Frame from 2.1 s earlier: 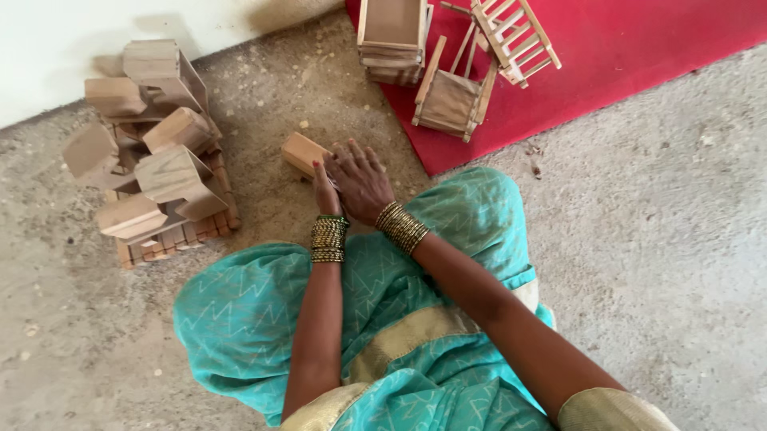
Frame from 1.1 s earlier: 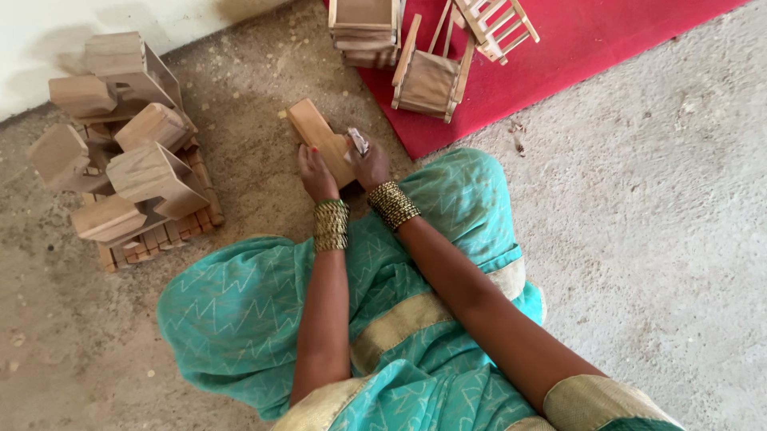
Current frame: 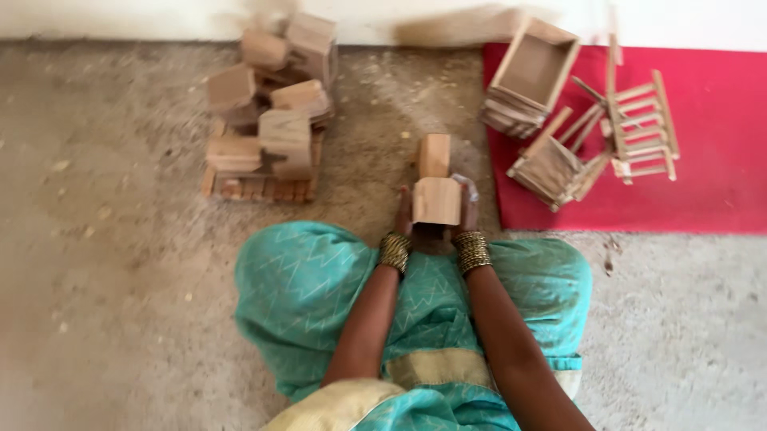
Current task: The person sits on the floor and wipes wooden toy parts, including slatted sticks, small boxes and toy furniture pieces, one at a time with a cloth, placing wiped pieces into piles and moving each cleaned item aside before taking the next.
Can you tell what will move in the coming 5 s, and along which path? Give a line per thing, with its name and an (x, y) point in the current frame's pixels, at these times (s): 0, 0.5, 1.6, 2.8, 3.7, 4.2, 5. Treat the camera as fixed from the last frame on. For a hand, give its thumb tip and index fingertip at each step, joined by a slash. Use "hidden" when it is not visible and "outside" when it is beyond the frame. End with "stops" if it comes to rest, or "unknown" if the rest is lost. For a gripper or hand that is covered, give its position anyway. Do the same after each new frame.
small white cloth: (466, 187) (460, 192) (444, 203) (441, 88) (540, 154) (631, 185) (652, 160)
wooden toy tractor body: (435, 186) (433, 193) (418, 198) (404, 83) (391, 63) stops
wooden toy cart with grey-streaked bed: (638, 126) (638, 126) (638, 126) (638, 126) (638, 126) (638, 131) (670, 118)
left hand: (414, 172)/(425, 161) (433, 186)/(420, 154) (433, 191)/(389, 154) (380, 152)/(362, 127) (383, 181)/(377, 152) (380, 195)/(373, 173) (378, 193)/(374, 174)
right hand: (453, 174)/(443, 162) (442, 181)/(439, 161) (438, 188)/(436, 180) (424, 62)/(439, 61) (536, 140)/(548, 150) (627, 169)/(651, 164) (642, 149)/(662, 141)

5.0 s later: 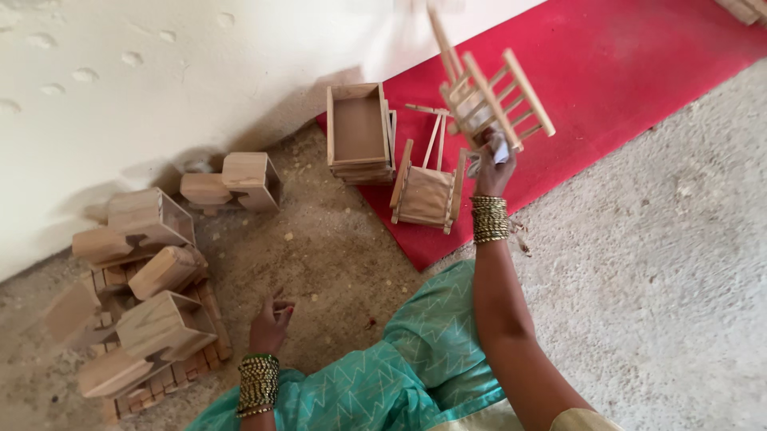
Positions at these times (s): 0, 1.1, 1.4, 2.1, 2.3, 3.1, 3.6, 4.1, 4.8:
small white cloth: (497, 146) (318, 347) (298, 317) (254, 308) (260, 289) (236, 273) (338, 290) (355, 285) (372, 283)
wooden toy cart with grey-streaked bed: (491, 102) (272, 300) (292, 298) (296, 314) (311, 306) (283, 318) (258, 311) (250, 308) (301, 279)
left hand: (292, 304)/(280, 286) (200, 309)/(216, 293) (226, 306)/(245, 295) (235, 304)/(267, 302) (263, 290)/(287, 297) (243, 302)/(265, 303) (198, 306)/(216, 302) (195, 319)/(217, 309) (284, 292)/(284, 273)
right hand: (484, 142)/(494, 128) (314, 343)/(299, 332) (302, 319)/(283, 289) (264, 315)/(241, 287) (270, 307)/(261, 274) (250, 260)/(223, 244) (322, 298)/(326, 272) (341, 294)/(349, 273) (359, 279)/(350, 267)

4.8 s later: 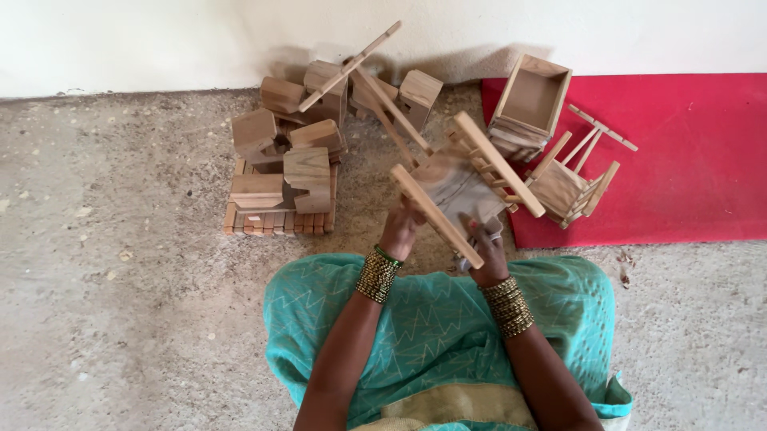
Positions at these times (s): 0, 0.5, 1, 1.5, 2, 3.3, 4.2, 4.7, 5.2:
small white cloth: (482, 235) (447, 206) (359, 134) (365, 119) (460, 158) (487, 183) (432, 134) (425, 226) (437, 219)
wooden toy cart with grey-streaked bed: (457, 189) (412, 137) (317, 93) (314, 102) (364, 152) stops
wooden toy cart with brown bed: (566, 189) (566, 189) (566, 189) (566, 189) (566, 189) (431, 177) (454, 183) (380, 153) (299, 132)
left hand: (416, 201)/(418, 188) (379, 180)/(376, 163) (320, 174)/(299, 169) (321, 180)/(307, 167) (318, 180)/(301, 166) (401, 193)/(375, 167) (414, 199)/(421, 198) (367, 176)/(362, 168) (288, 159)/(292, 147)
right hand: (475, 225)/(467, 214) (449, 172)/(441, 169) (344, 102)/(337, 104) (355, 95)/(344, 95) (445, 153)/(449, 139) (475, 181)/(484, 180) (414, 194)/(419, 153) (428, 227)/(423, 206) (443, 221)/(441, 202)

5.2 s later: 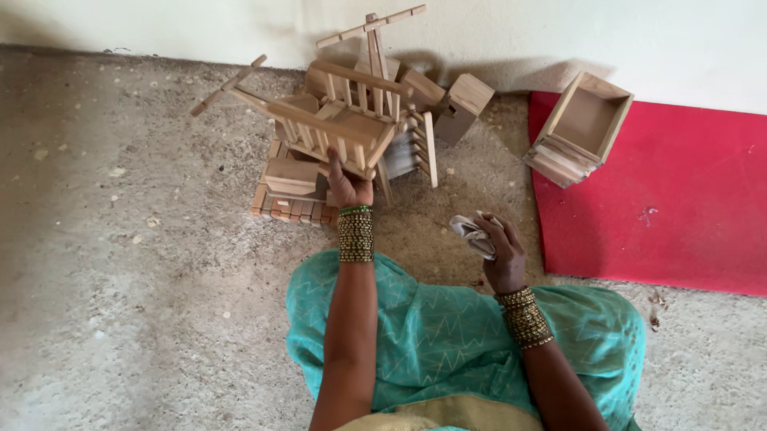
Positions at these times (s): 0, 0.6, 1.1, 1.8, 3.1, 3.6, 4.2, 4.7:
small white cloth: (472, 235) (493, 231) (535, 241) (591, 178) (460, 210) (479, 177) (479, 190) (486, 194)
shallow wooden box: (587, 117) (587, 117) (587, 117) (587, 117) (457, 196) (479, 215) stops
left hand: (328, 151)/(332, 138) (349, 144)/(325, 141) (355, 159)/(323, 149) (417, 202)/(397, 186) (441, 213)/(424, 180) (457, 224)/(444, 189) (460, 226)/(446, 190) (466, 226)/(453, 188)
right hand: (477, 237)/(479, 218) (501, 234)/(504, 216) (532, 233)/(530, 229) (564, 172)/(609, 164) (455, 239)/(470, 201) (471, 204)/(465, 184) (483, 191)/(488, 173) (490, 198)/(500, 180)

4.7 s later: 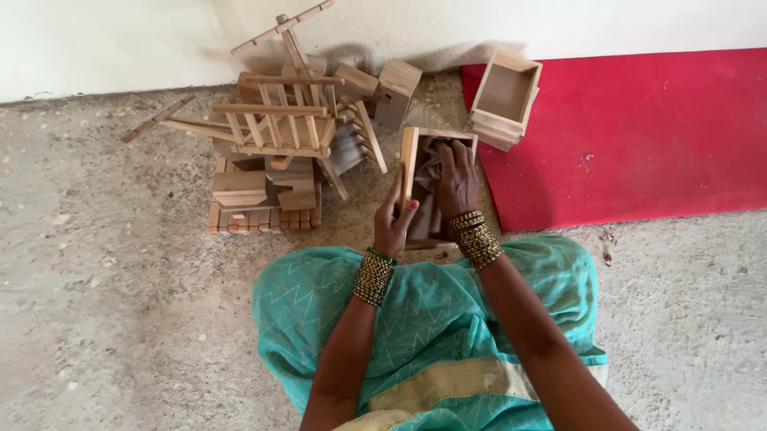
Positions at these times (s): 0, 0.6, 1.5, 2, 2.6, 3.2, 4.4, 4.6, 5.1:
small white cloth: (429, 168) (432, 208) (397, 203) (496, 172) (509, 141) (498, 118) (439, 185) (392, 175) (444, 198)
shallow wooden box: (436, 188) (408, 198) (412, 170) (315, 198) (218, 256) (233, 250) (254, 244) stops
shallow wooden box: (506, 91) (506, 91) (506, 91) (506, 91) (506, 91) (507, 89) (409, 190) (418, 197) (409, 194)
left hand: (417, 201)/(398, 168) (403, 193)/(383, 169) (383, 179)/(400, 184) (321, 238)/(304, 226) (228, 289)/(233, 275) (237, 284)/(236, 260) (382, 182)/(388, 183) (376, 186)/(384, 190) (373, 176)/(380, 184)
right hand: (434, 171)/(438, 151) (417, 209)/(433, 207) (400, 189)/(398, 159) (512, 158)/(509, 165) (518, 131)/(513, 132) (491, 121)/(496, 111) (435, 169)/(434, 165) (381, 186)/(385, 165) (434, 189)/(442, 175)

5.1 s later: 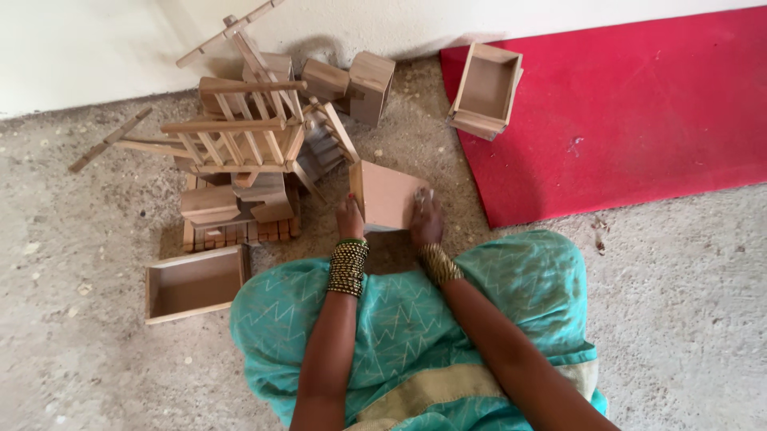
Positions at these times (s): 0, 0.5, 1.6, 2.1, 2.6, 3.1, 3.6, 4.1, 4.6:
small white cloth: (425, 198) hidden (495, 102) hidden hidden hidden (396, 178) (443, 198) (437, 201)
shallow wooden box: (388, 196) (409, 201) (170, 281) (179, 273) stops
shallow wooden box: (488, 86) (488, 86) (488, 86) (478, 97) (409, 199) (402, 194) (381, 209) (407, 196) (415, 169)
left hand: (349, 180)/(359, 186) (411, 197)/(398, 187) (238, 277)/(210, 277) (223, 257)/(206, 253) (431, 214)/(385, 169) (403, 217)/(383, 198) (387, 209)/(364, 193) (399, 209)/(381, 195) (389, 202)/(367, 180)
right hand: (414, 189)/(423, 173) (436, 157)/(428, 159) (488, 100)/(488, 94) (466, 117)/(465, 117) (393, 192)/(421, 192) (407, 145)/(403, 150) (402, 168)/(392, 168) (439, 174)/(426, 179) (442, 174)/(422, 174)

